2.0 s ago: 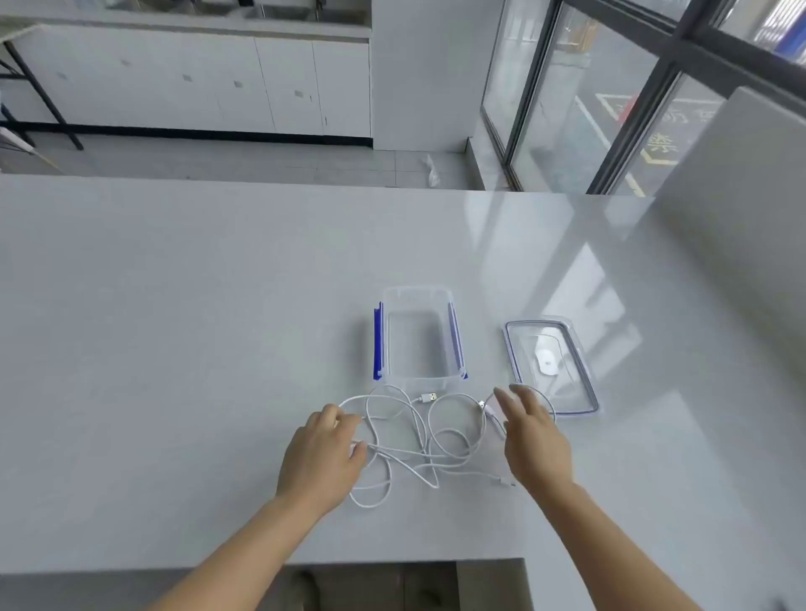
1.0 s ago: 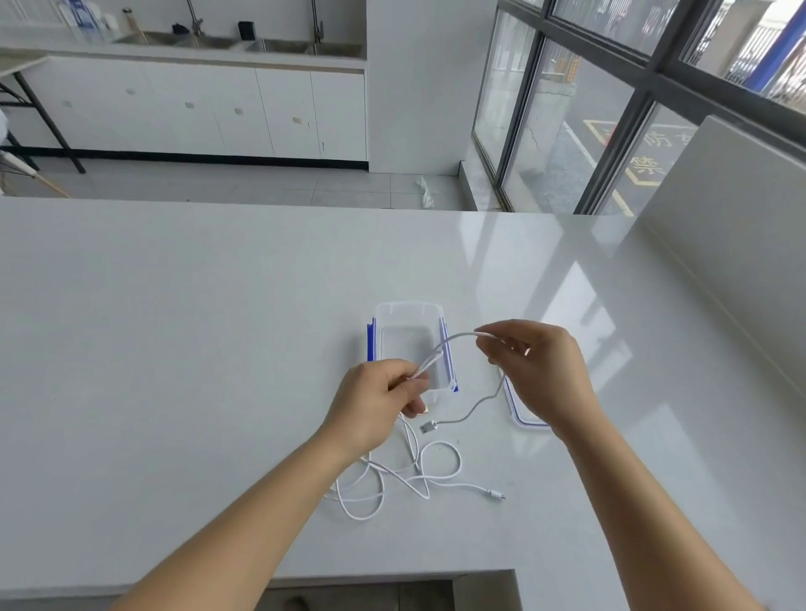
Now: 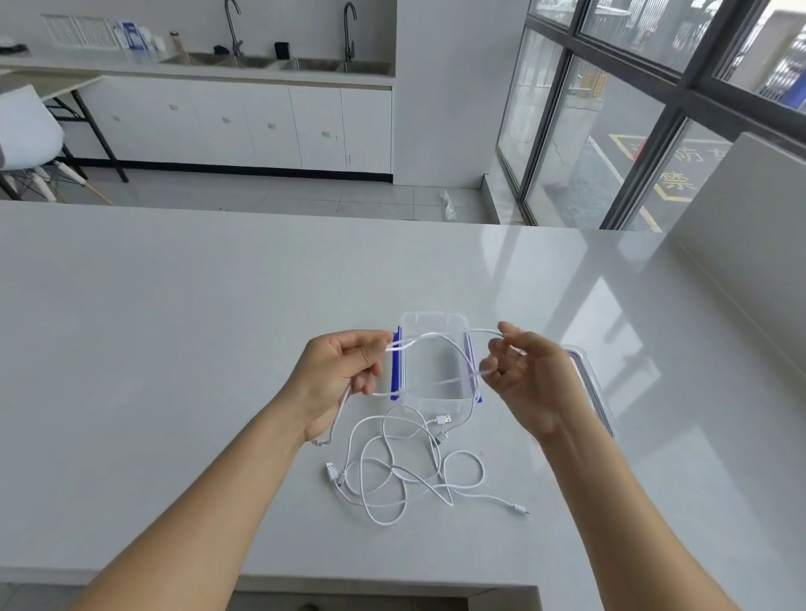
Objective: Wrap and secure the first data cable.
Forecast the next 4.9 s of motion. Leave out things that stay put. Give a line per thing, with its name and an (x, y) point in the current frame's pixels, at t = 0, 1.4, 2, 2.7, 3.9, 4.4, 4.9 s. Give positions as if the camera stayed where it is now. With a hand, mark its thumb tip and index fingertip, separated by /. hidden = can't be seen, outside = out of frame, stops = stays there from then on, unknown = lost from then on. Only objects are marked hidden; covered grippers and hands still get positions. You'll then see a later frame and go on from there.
white USB data cable: (431, 338) (430, 393) (397, 399) (397, 357) (391, 333) (372, 323) (404, 373)
left hand: (383, 349)/(394, 344) (397, 366)/(417, 389) (366, 288)/(388, 299) (392, 322)/(413, 351) (386, 312)/(411, 328) (323, 264)/(391, 276) (372, 279)/(442, 366)
right hand: (499, 340)/(494, 328) (415, 383)/(410, 403) (410, 421)/(418, 436) (411, 324)/(415, 338) (413, 306)/(400, 323) (390, 369)/(384, 373) (412, 317)/(427, 325)

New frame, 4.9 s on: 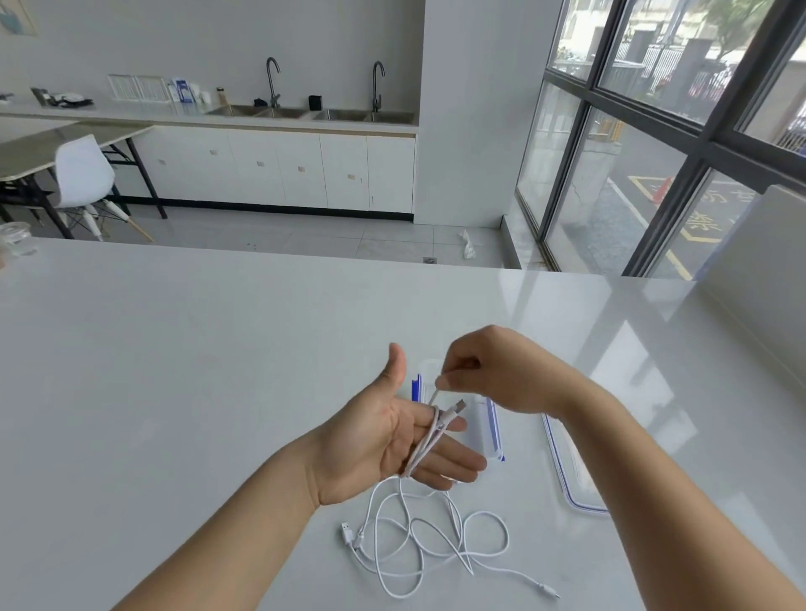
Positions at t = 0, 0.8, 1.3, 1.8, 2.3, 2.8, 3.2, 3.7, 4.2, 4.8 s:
white USB data cable: (428, 438) (397, 384) (424, 423) (407, 381) (433, 437) (429, 436) (426, 441) (429, 450) (444, 418) (431, 399)
left hand: (399, 344)/(467, 432) (334, 309)/(437, 348) (404, 346)/(462, 416) (344, 314)/(437, 340) (408, 342)/(493, 450) (446, 461)/(459, 464) (442, 459)/(453, 458) (475, 461)/(482, 474) (450, 397)/(451, 423) (413, 366)/(434, 387)
right hand: (437, 379)/(452, 388) (433, 450)/(448, 472) (433, 365)/(449, 380) (431, 459)/(419, 464) (468, 421)/(455, 429) (446, 404)/(437, 397) (447, 418)/(430, 423) (447, 422)/(446, 414) (468, 389)/(461, 388) (509, 403)/(499, 384)

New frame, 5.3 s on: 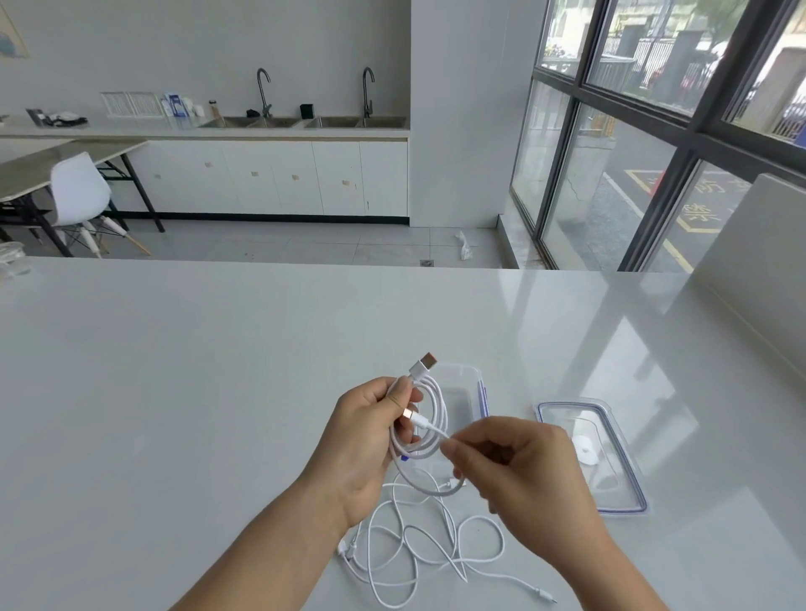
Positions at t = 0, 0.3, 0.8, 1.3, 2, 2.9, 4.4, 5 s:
white USB data cable: (422, 422) (424, 421) (428, 411) (437, 424) (413, 388) (437, 433) (436, 438) (446, 435)
left hand: (408, 381)/(426, 400) (411, 382)/(428, 401) (420, 382)/(430, 382) (433, 397)/(452, 401) (394, 368)/(407, 379) (428, 405)/(447, 424) (417, 395)/(436, 413) (425, 396)/(435, 421)
right hand: (444, 444)/(449, 461) (461, 447)/(464, 463) (454, 438)/(461, 409) (442, 417)/(449, 435) (544, 403)/(523, 403) (437, 425)/(431, 439) (463, 419)/(453, 404) (451, 422)/(469, 421)

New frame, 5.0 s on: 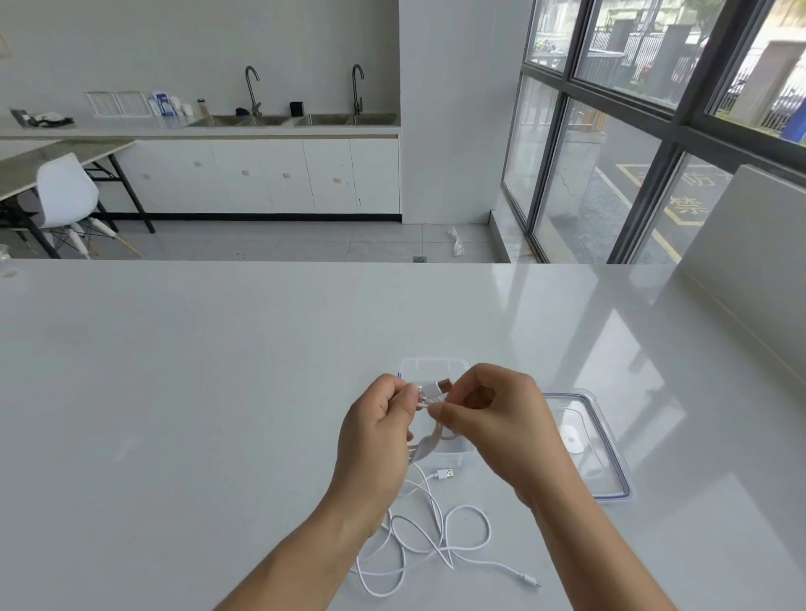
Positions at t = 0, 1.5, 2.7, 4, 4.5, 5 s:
white USB data cable: (426, 422) (406, 431) (403, 420) (405, 430) (390, 419) (387, 421)
left hand: (406, 385)/(415, 409) (391, 401)/(400, 401) (385, 397)/(391, 390) (395, 400)/(391, 405) (372, 386)/(375, 391) (367, 394)/(372, 390)
right hand: (431, 409)/(448, 408) (437, 385)/(421, 408) (399, 434)/(408, 392) (413, 416)/(381, 403) (397, 402)/(401, 401) (407, 381)/(411, 371)

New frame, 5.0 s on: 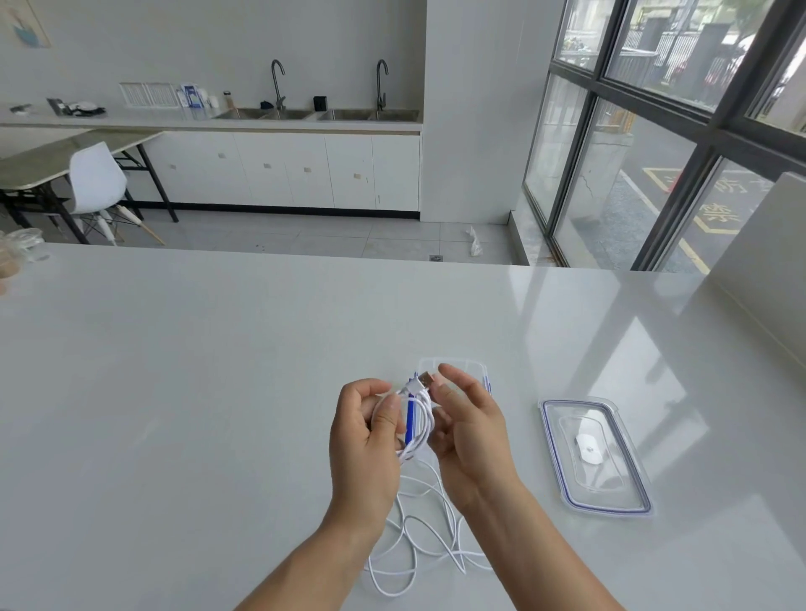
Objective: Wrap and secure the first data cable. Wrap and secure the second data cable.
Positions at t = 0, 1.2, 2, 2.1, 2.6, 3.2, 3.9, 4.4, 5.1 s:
white USB data cable: (408, 422) (386, 445) (294, 418) stops
white USB data cable: (426, 532) (426, 532) (426, 532) (426, 532) (426, 532) (426, 532) (415, 535) (423, 476) (395, 473)
left hand: (389, 394)/(394, 390) (375, 447)/(366, 429) (282, 422)/(282, 413) (281, 418)/(281, 409) (283, 418)/(287, 412) (320, 448)/(328, 435) (368, 495)/(367, 506) (359, 439)/(360, 425) (361, 404)/(388, 436)
right hand: (428, 383)/(432, 373) (401, 445)/(398, 429) (313, 415)/(310, 416) (308, 411)/(307, 412) (316, 412)/(313, 413) (373, 416)/(367, 410) (425, 526)/(431, 518) (412, 440)/(409, 458) (404, 481)/(437, 499)

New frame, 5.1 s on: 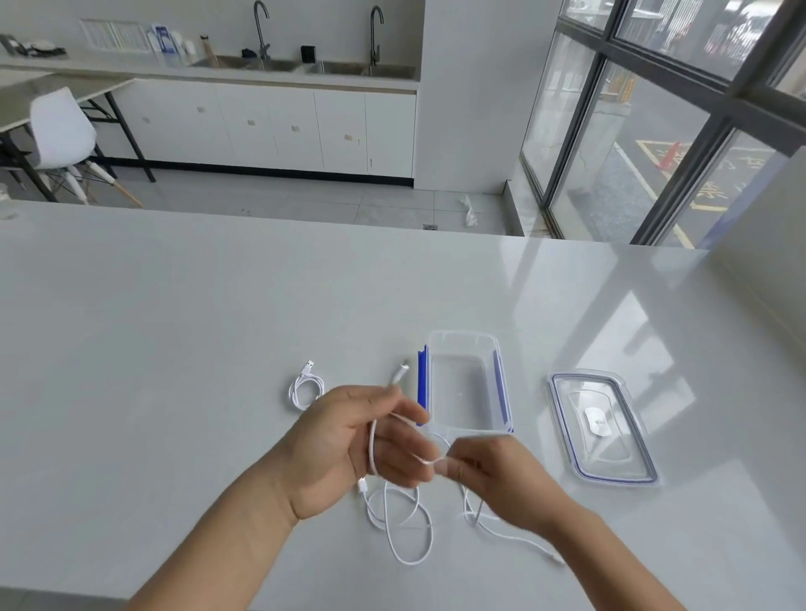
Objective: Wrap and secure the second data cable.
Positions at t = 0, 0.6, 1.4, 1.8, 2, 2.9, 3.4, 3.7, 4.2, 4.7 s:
white USB data cable: (409, 447) (404, 414) (408, 416) (410, 415) (398, 412) (397, 438) (393, 396) (386, 374) (424, 446) (405, 387)
left hand: (395, 383)/(425, 417) (404, 370)/(439, 371) (383, 332)/(425, 345) (423, 389)/(434, 419) (402, 358)/(436, 385) (430, 400)/(429, 454) (384, 347)/(430, 368) (342, 307)/(426, 328) (429, 339)/(482, 465) (358, 307)/(453, 354)
right hand: (432, 460)/(463, 476) (400, 423)/(396, 399) (426, 429)/(456, 447) (428, 349)/(437, 379) (436, 359)/(430, 382) (465, 421)/(485, 442) (410, 399)/(417, 425) (427, 452)/(432, 455) (451, 384)/(476, 411) (432, 400)/(424, 414)

